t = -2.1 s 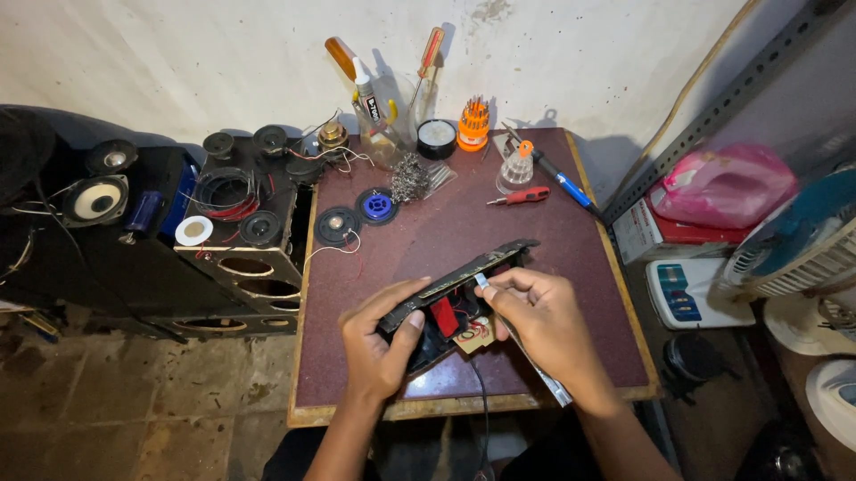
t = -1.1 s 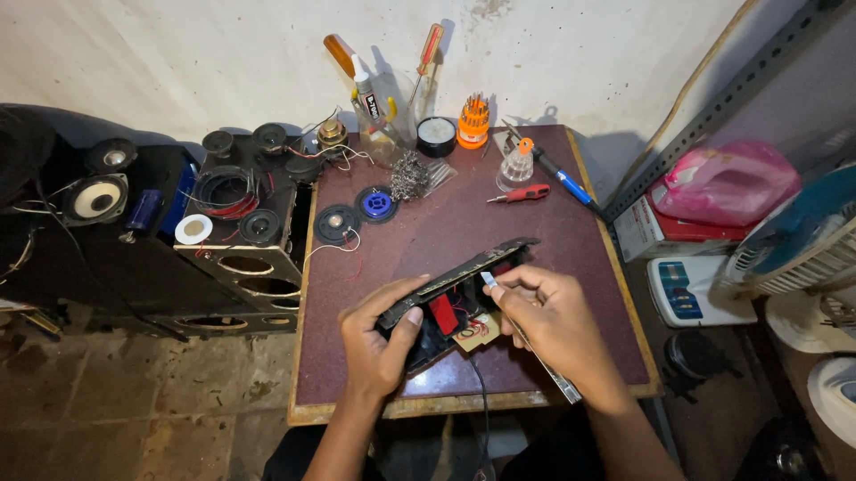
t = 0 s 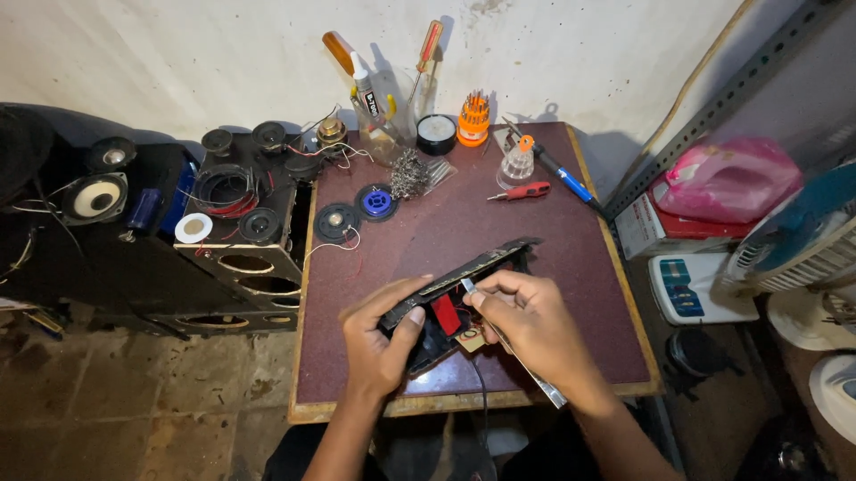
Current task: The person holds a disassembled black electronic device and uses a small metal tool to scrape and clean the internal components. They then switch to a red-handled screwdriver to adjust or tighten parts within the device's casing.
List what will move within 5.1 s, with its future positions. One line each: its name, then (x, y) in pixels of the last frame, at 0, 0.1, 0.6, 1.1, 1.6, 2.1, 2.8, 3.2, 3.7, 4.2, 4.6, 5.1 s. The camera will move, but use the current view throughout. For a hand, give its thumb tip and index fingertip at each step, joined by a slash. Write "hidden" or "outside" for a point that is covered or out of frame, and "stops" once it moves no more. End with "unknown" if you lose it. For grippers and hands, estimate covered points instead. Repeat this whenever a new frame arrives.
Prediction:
slim silver metal cutter: (514, 343) (515, 344) (535, 299) (510, 315) (497, 311) (514, 314) (506, 318) (499, 311) (504, 311) (510, 316) (505, 312) (503, 310)
right hand: (471, 296)/(469, 313) (469, 297)/(469, 315) (496, 286)/(492, 276) (480, 279)/(478, 274) (491, 279)/(487, 290) (489, 277)/(483, 273) (482, 284)/(475, 273) (496, 296)/(486, 292) (496, 286)/(490, 295) (499, 283)/(474, 278) (497, 282)/(485, 283) (495, 283)/(486, 277)

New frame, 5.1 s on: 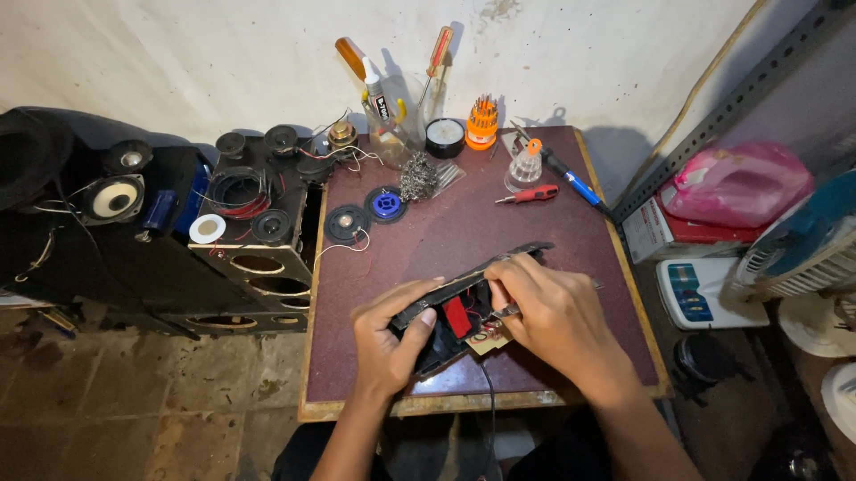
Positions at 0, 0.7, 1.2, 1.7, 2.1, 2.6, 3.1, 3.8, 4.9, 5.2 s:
slim silver metal cutter: (511, 310) (523, 310) (531, 320) (517, 328) (514, 320) (527, 319) (570, 293) (582, 263) (592, 258) (582, 271)
left hand: (431, 311)/(441, 284) (430, 311)/(442, 284) (431, 314)/(443, 288) (438, 324)/(444, 298) (437, 323)/(445, 297) (436, 322)/(444, 296) (419, 304)/(430, 282) (406, 295)/(416, 276) (410, 307)/(391, 255) (419, 296)/(382, 260)
right hand: (502, 284)/(494, 278) (506, 286)/(500, 283) (502, 291)/(498, 283) (491, 291)/(491, 289) (497, 293)/(497, 293) (504, 296)/(506, 300) (547, 275)/(545, 280) (558, 264)/(564, 252) (566, 256)/(551, 255) (553, 262)/(537, 258)

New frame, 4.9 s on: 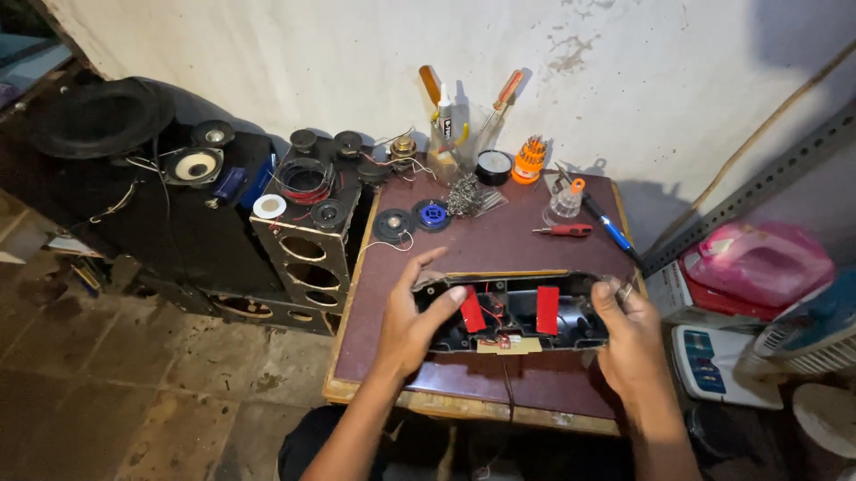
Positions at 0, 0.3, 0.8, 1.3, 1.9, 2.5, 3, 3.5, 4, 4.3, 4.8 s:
opened black electronic device casing: (508, 311) (497, 315) (497, 314) (499, 313) (494, 312) (489, 304) (468, 282) (468, 282) (475, 283) (475, 281) (494, 284)
slim silver metal cutter: (625, 290) (615, 297) (616, 301) (624, 302) (619, 304) (602, 284) (568, 299) (558, 326) stops
red-handled screwdriver: (566, 230) (566, 230) (566, 230) (566, 230) (566, 230) (566, 230) (566, 230) (566, 230) (564, 234) (580, 241) (598, 257)
left hand: (459, 294)/(443, 249) (465, 288)/(432, 255) (453, 287)/(436, 256) (402, 263)/(440, 250) (404, 261)/(441, 258) (404, 259)/(432, 264) (390, 258)/(412, 262) (396, 255)/(412, 264) (407, 258)/(417, 271) (413, 262)/(417, 267) (458, 289)/(456, 259)
right hand: (600, 284)/(584, 283) (590, 284)/(574, 280) (582, 287)/(565, 281) (587, 288)/(568, 280) (582, 294)/(566, 287) (575, 283)/(571, 277) (553, 304)/(558, 291) (582, 254)/(585, 238) (570, 243)/(577, 232) (579, 247)/(584, 234) (608, 251)/(590, 249)

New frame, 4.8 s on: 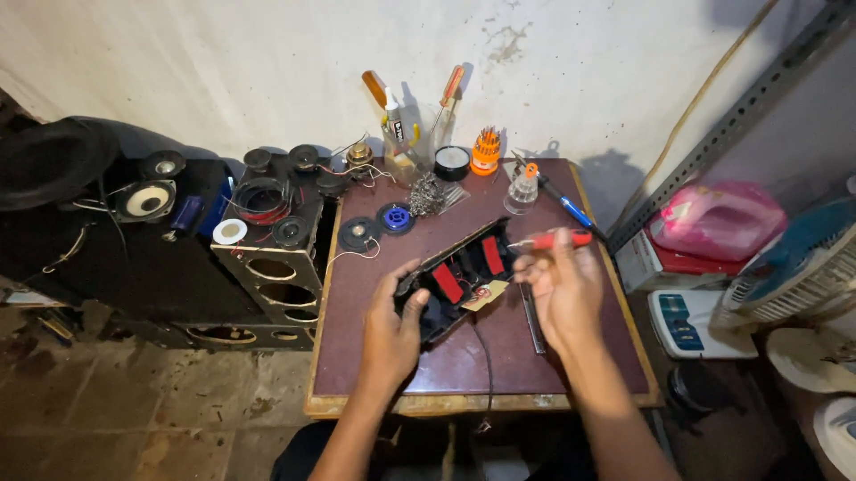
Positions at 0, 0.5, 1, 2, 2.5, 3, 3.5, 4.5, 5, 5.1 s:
red-handled screwdriver: (555, 240) (513, 280) (504, 283) (494, 296) (496, 296) (490, 304) (518, 277) (505, 293) (500, 298) (490, 307)
left hand: (424, 291)/(419, 261) (421, 317)/(432, 274) (425, 317)/(434, 278) (428, 318)/(435, 280) (427, 314)/(440, 283) stops
right hand: (564, 233)/(548, 233) (491, 271)/(492, 263) (482, 276)/(485, 265) (472, 285)/(477, 279) (473, 278)/(477, 276) (464, 288)/(468, 285) (495, 266)/(502, 262) (480, 276)/(484, 278) (476, 278)/(480, 280) (464, 287)/(468, 289)

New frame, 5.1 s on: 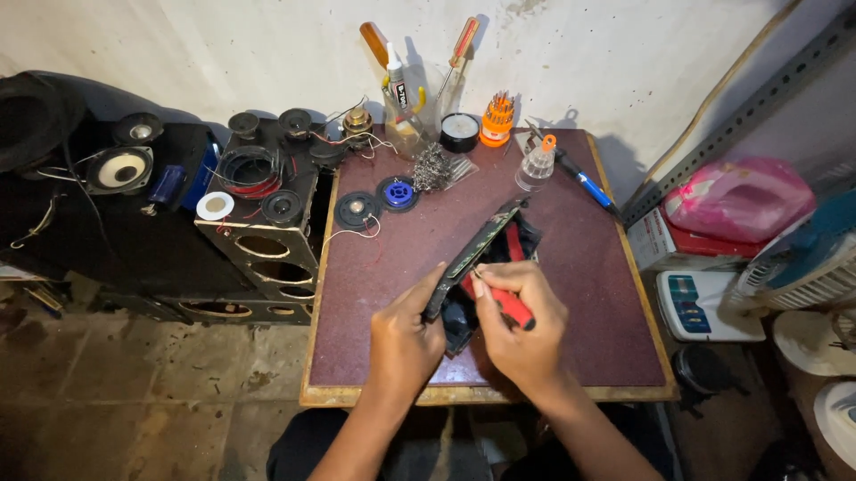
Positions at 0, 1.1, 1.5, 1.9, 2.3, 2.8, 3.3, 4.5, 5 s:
red-handled screwdriver: (508, 302) (514, 297) (504, 310) (507, 307) (526, 291) (516, 293) (527, 284) (532, 279) (537, 271)
right hand: (477, 277)/(482, 279) (484, 275)/(490, 281) (472, 288)/(476, 294) (473, 288)/(479, 292) (496, 280)/(502, 280) (480, 285)/(485, 283) (491, 273)/(498, 274) (499, 262)/(506, 264) (503, 253)/(512, 255)

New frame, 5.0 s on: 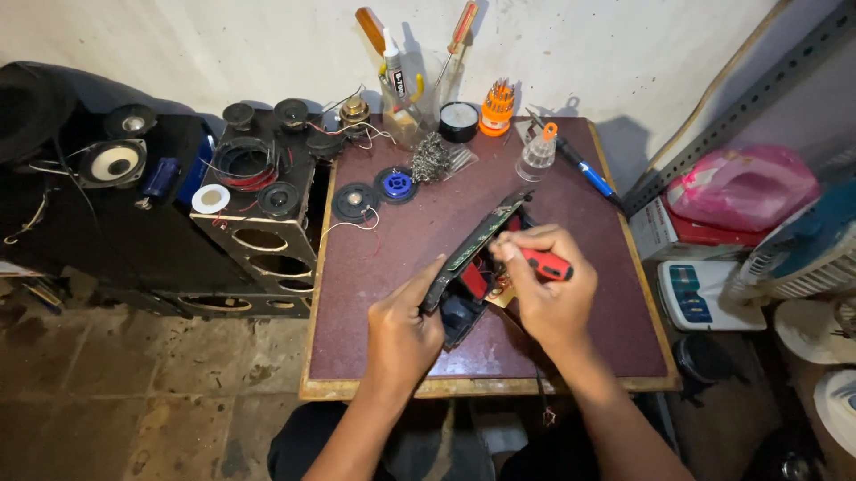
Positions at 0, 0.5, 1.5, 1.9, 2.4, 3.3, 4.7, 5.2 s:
red-handled screwdriver: (538, 262) (536, 266) (536, 268) (537, 264) (522, 284) (530, 274) (545, 250) (553, 243)
right hand: (504, 243)/(512, 246) (505, 248)/(509, 250) (501, 251)/(507, 255) (506, 245)/(512, 250) (483, 266)/(491, 271) (496, 254)/(501, 260) (514, 232)/(519, 236) (525, 228)/(530, 232)

